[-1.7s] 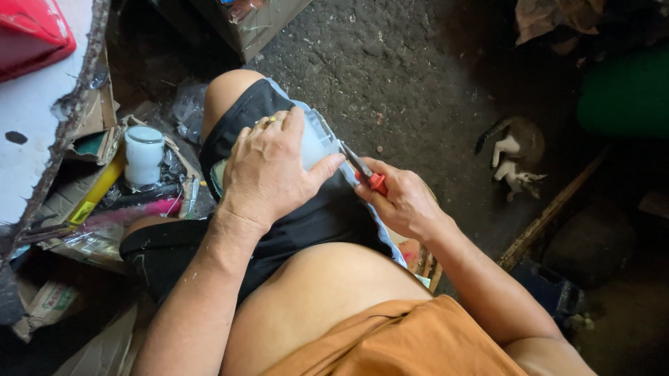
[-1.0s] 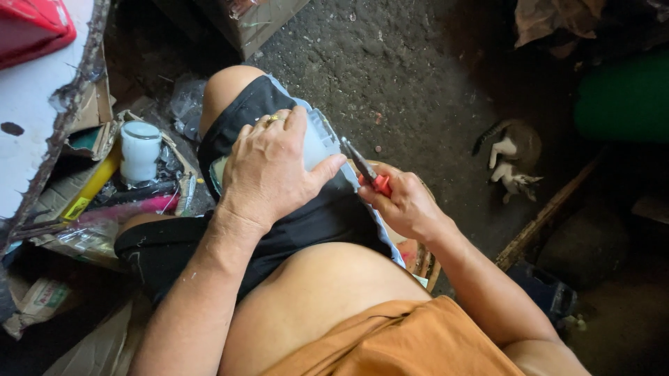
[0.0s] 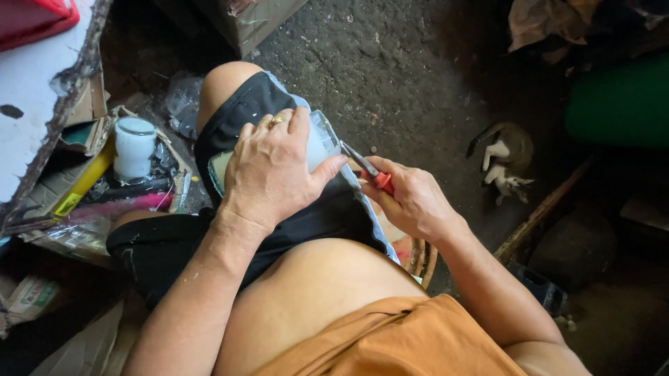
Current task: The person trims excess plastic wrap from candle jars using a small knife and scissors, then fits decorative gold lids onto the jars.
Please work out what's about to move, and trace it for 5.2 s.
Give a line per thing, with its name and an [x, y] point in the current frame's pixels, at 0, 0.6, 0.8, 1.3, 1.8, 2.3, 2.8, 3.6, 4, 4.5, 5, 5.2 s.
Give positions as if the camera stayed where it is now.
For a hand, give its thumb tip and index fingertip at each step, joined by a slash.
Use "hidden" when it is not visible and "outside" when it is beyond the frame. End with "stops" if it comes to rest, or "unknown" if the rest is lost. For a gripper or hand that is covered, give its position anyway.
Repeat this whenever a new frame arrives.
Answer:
white candle in glass jar: [298, 148] [297, 151] [297, 152] [297, 155] [299, 158] [302, 159] [297, 152] [302, 158] [305, 160] stops
left hand: [343, 159]/[303, 124] [343, 160]/[304, 126] [344, 160]/[304, 129] [345, 160]/[306, 121] [353, 162]/[308, 134] [349, 163]/[307, 135] [358, 163]/[312, 126] [352, 165]/[308, 129] [353, 168]/[307, 132] [356, 166]/[306, 117] [352, 168]/[310, 140] [354, 166]/[313, 142]
right hand: [363, 188]/[365, 159] [364, 189]/[364, 162] [358, 192]/[351, 179] [361, 191]/[357, 164] [367, 189]/[362, 179] [365, 189]/[358, 162] [363, 183]/[362, 175] [359, 195]/[352, 171] [363, 194]/[362, 163] [364, 194]/[356, 167] [368, 190]/[360, 164] [366, 198]/[359, 183]

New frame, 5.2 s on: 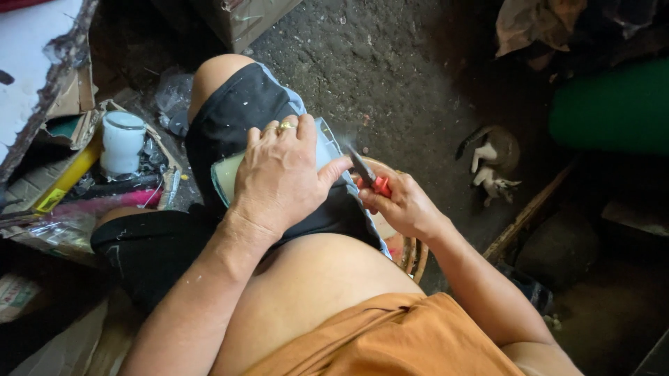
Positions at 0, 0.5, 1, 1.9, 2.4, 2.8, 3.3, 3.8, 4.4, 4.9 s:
white candle in glass jar: [300, 158] [300, 160] [301, 157] [295, 150] [292, 143] [292, 138] [291, 130] [290, 128] [279, 128] [298, 139]
red-handled needle-nose pliers: [373, 180] [376, 176] [377, 176] [373, 174] [367, 172] [364, 170] [361, 165] [359, 164] [363, 148] [395, 144]
left hand: [349, 159]/[308, 135] [350, 161]/[307, 133] [350, 160]/[305, 132] [347, 156]/[300, 129] [339, 157]/[295, 125] [337, 156]/[293, 125] [332, 155]/[291, 118] [328, 151]/[288, 120] [313, 154]/[285, 93] [306, 176]/[289, 118]
right hand: [360, 192]/[353, 177] [362, 189]/[360, 166] [365, 190]/[357, 172] [361, 184]/[354, 171] [356, 182]/[355, 157] [354, 184]/[356, 151] [352, 180]/[347, 152] [348, 177]/[350, 166] [347, 161]/[349, 159] [373, 157]/[370, 156]

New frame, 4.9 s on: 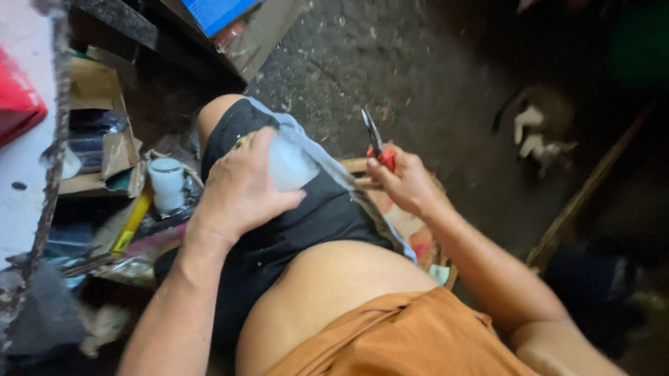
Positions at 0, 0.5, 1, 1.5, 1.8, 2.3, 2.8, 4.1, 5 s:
white candle in glass jar: [285, 164] [295, 176] outside outside outside outside outside outside outside
red-handled needle-nose pliers: [379, 149] [388, 173] hidden hidden hidden hidden hidden hidden outside
left hand: [299, 195]/[273, 147] [351, 220]/[288, 166] outside outside outside outside unknown
right hand: [370, 162]/[369, 160] [383, 159]/[378, 163] [127, 301]/[43, 239] outside outside outside unknown

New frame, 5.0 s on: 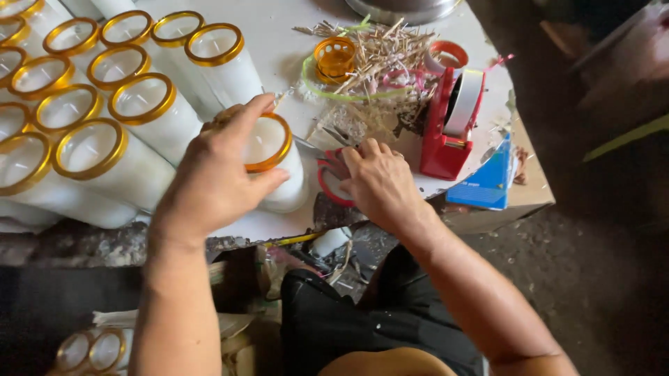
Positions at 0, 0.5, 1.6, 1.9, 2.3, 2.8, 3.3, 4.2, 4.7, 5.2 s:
white candle in glass jar: [272, 165] [262, 172] [255, 171] [256, 168] [257, 168] [260, 167] [261, 168] [270, 173] [270, 177] [281, 164]
red-handled needle-nose pliers: [350, 146] [351, 148] [298, 214] [293, 212] [299, 210] [291, 216] [292, 214] [349, 151] [354, 155] [360, 161]
gold ring lid: [261, 141] [248, 150] [249, 155] [248, 154] [250, 155] [253, 154] [253, 155] [258, 152] [257, 156] [269, 149]
left hand: [285, 176]/[270, 96] [260, 182]/[274, 130] [268, 186]/[280, 134] [267, 183]/[280, 134] [271, 184]/[282, 135] [272, 183]/[285, 132] [271, 183]/[286, 133] [292, 200]/[259, 93] [286, 209]/[218, 121] [303, 181]/[232, 136]
right hand: [340, 188]/[351, 162] [349, 174]/[364, 149] [294, 232]/[290, 217] [289, 226]/[286, 219] [294, 223]/[290, 215] [286, 231]/[284, 223] [286, 227]/[287, 222] [346, 167]/[362, 148] [323, 146]/[314, 114] [308, 147]/[302, 115]

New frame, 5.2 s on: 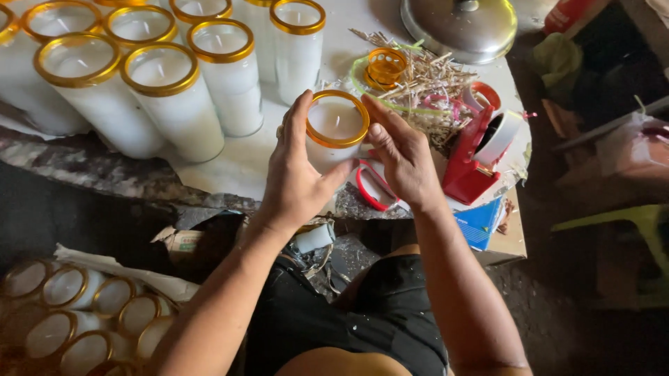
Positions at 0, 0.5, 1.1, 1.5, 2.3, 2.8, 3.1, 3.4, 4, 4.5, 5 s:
red-handled needle-nose pliers: [400, 155] [414, 159] stops
left hand: [349, 159]/[307, 96] [353, 159]/[313, 93] [349, 159]/[315, 97] [345, 162]/[312, 97] [347, 163]/[316, 96] [341, 182]/[333, 89] [340, 179]/[307, 93] [361, 177]/[301, 113] [331, 240]/[339, 216] [462, 182]/[483, 203] [464, 169]/[490, 203]
right hand: [373, 127]/[367, 99] [348, 151]/[358, 110] [351, 157]/[360, 118] [354, 159]/[367, 114] [350, 157]/[366, 119] [373, 140]/[368, 103] [378, 151]/[387, 103] [494, 167]/[514, 149] [501, 165]/[505, 152] [500, 197]/[532, 183] [466, 332]/[498, 355]

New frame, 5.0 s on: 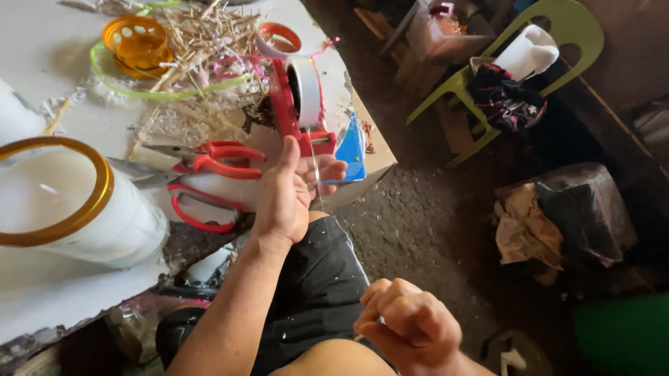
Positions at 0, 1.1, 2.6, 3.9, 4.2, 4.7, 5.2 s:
white candle in glass jar: [78, 207] [78, 207] [78, 207] [99, 220] [89, 238] [82, 249] [81, 252]
gold ring lid: [44, 191] [44, 191] [44, 191] [70, 211] [53, 226] [43, 241] [42, 239]
strip of clear tape: [322, 204] [342, 231] [135, 225] [144, 154] [122, 188] [115, 186] [107, 183]
left hand: [289, 140]/[334, 159] [323, 156]/[326, 167] outside [156, 225]/[11, 177] [102, 278]/[1, 163] [127, 262]/[72, 188] [116, 276]/[64, 173]
right hand: [360, 324]/[393, 331] [352, 323]/[378, 327] [259, 203]/[262, 209] [202, 144]/[190, 148] [137, 190]/[91, 170] [199, 239]/[206, 238] [105, 187]/[129, 160]

